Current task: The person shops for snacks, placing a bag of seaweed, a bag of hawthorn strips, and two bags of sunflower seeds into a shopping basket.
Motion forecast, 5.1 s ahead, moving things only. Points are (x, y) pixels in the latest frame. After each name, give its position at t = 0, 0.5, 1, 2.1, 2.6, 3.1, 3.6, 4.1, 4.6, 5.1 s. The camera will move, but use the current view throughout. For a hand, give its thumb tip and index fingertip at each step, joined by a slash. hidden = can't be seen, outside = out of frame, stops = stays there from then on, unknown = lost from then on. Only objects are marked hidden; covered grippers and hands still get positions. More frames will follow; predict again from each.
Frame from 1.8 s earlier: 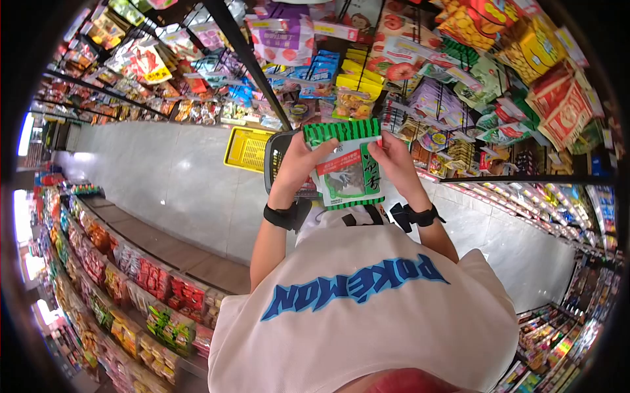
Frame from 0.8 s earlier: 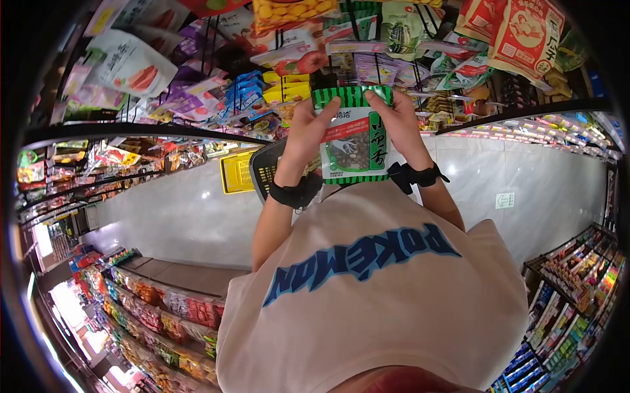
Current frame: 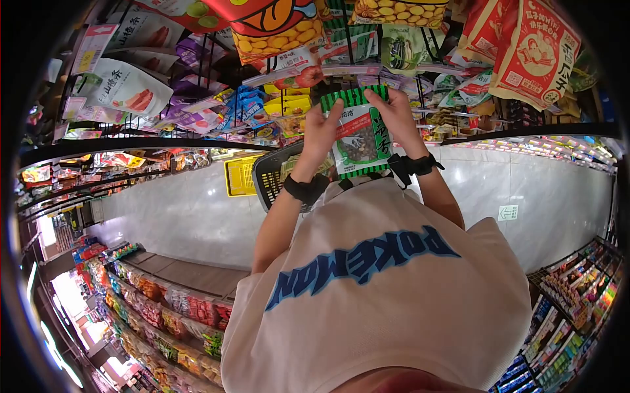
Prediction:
green striped sunflower seed bag: (358, 133) (350, 95) (353, 96) (346, 53) (350, 49) stops
left hand: (342, 103)/(347, 103) (334, 80)/(336, 79) (329, 75)/(337, 74) (329, 42)/(327, 47) (312, 139)/(309, 134) (357, 240)/(357, 239) (382, 251)/(381, 252) (403, 255)/(403, 254) (400, 253)/(397, 251) (387, 259)/(385, 258)
right hand: (367, 92)/(364, 94) (364, 69)/(362, 61) (367, 59)/(363, 58) (366, 43)/(372, 40) (435, 130)/(434, 120) (443, 227)/(440, 222) (488, 243)/(486, 238) unknown

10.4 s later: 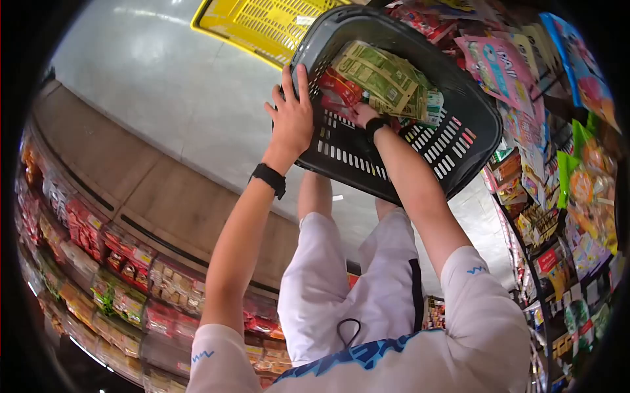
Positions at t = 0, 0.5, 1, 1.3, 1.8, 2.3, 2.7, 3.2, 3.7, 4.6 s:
white and red hawthorn strip pouch with monkey: (343, 98) (436, 177) outside hidden hidden hidden hidden hidden hidden hidden
white and red hawthorn strip pouch with monkey: hidden hidden (405, 262) (431, 252) (542, 195) (536, 167) (461, 137) (573, 106) (570, 109) (591, 106)
left hand: (303, 112)/(297, 69) (317, 126)/(303, 78) outside/(487, 377) unknown
right hand: (356, 97)/(351, 100) (452, 209)/(455, 209) outside outside unknown

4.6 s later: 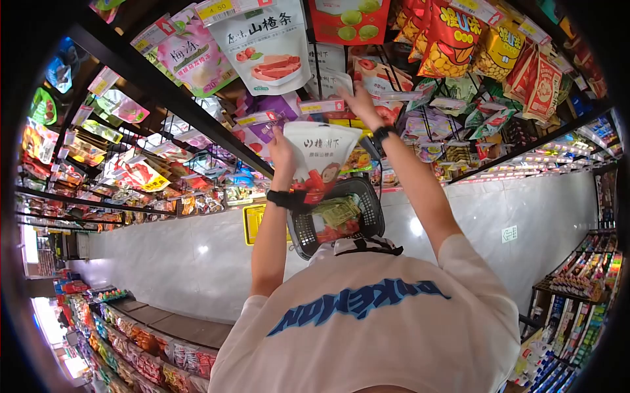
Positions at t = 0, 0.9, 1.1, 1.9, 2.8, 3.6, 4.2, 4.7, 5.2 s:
white and red hawthorn strip pouch with monkey: (318, 159) (324, 125) (324, 126) (327, 88) stops
white and red hawthorn strip pouch with monkey: hidden hidden hidden hidden (328, 230) (328, 230) (323, 233) (325, 225) (333, 203)
left hand: (273, 126)/(290, 139) (294, 114)/(297, 115) (294, 106)/(295, 112) (302, 147)/(297, 140) (274, 265)/(276, 267) (339, 237)/(336, 238) (321, 229)/(318, 234) (319, 230)/(322, 229) (325, 215)/(325, 213)
right hand: (339, 90)/(348, 84) (347, 99)/(347, 99) (343, 98)/(345, 97) (343, 67)/(354, 61) (388, 292)/(387, 294) (357, 236)/(358, 234) (349, 243)/(351, 242) (348, 242)/(350, 242) (358, 205)/(360, 193)

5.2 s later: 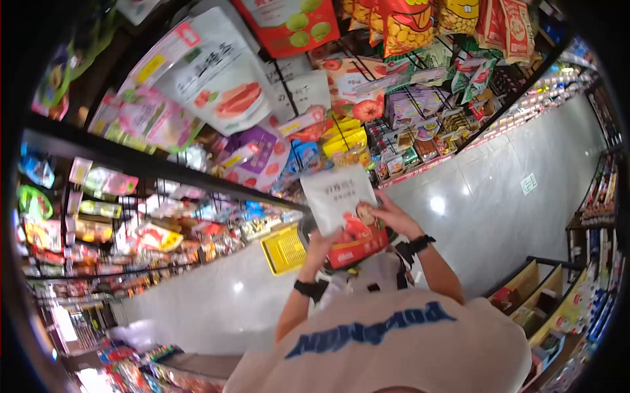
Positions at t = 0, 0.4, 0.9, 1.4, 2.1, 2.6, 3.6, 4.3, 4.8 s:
white and red hawthorn strip pouch with monkey: (345, 214) (355, 165) (351, 141) (325, 152) (313, 131) (309, 124) stops
peach-pink hawthorn snack bag: hidden hidden hidden hidden hidden hidden (359, 235) (350, 240) (310, 249)
left hand: (339, 230)/(339, 227) (339, 179)/(340, 179) (339, 161)/(335, 154) (319, 175)/(314, 167) (299, 140)/(294, 138) (308, 208)/(309, 205) (340, 251)/(341, 253) (344, 250)/(343, 253) (327, 263)/(322, 255)
right hand: (369, 209)/(368, 196) (383, 159)/(384, 138) (377, 132)/(377, 110) (352, 143)/(350, 123) (333, 116)/(336, 98) (378, 168)/(373, 160) (361, 234)/(363, 234) (356, 236)/(358, 237) (340, 254)/(336, 248)

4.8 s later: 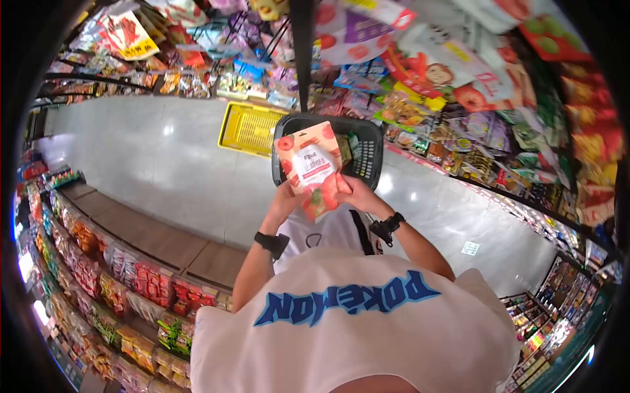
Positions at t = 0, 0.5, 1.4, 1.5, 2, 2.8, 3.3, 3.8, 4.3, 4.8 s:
peach-pink hawthorn snack bag: (312, 169) (372, 173) (445, 156) (472, 154) (503, 144) (501, 128) (501, 144) (501, 127) (502, 106) (491, 96)
left hand: (308, 190)/(307, 177) (352, 203)/(361, 169) (445, 174)/(445, 131) (462, 162)/(465, 119) (491, 154)/(500, 111) (480, 116)/(485, 102) (483, 139)/(488, 121) (482, 112)/(484, 99) (492, 89)/(493, 79) (486, 88)/(493, 76)
right hand: (334, 194)/(333, 183) (377, 207)/(376, 184) (448, 174)/(452, 160) (477, 171)/(480, 159) (499, 161)/(502, 158) (501, 146)/(503, 153) (499, 164)/(501, 166) (502, 145)/(504, 155) (502, 121)/(505, 125) (488, 109)/(495, 107)

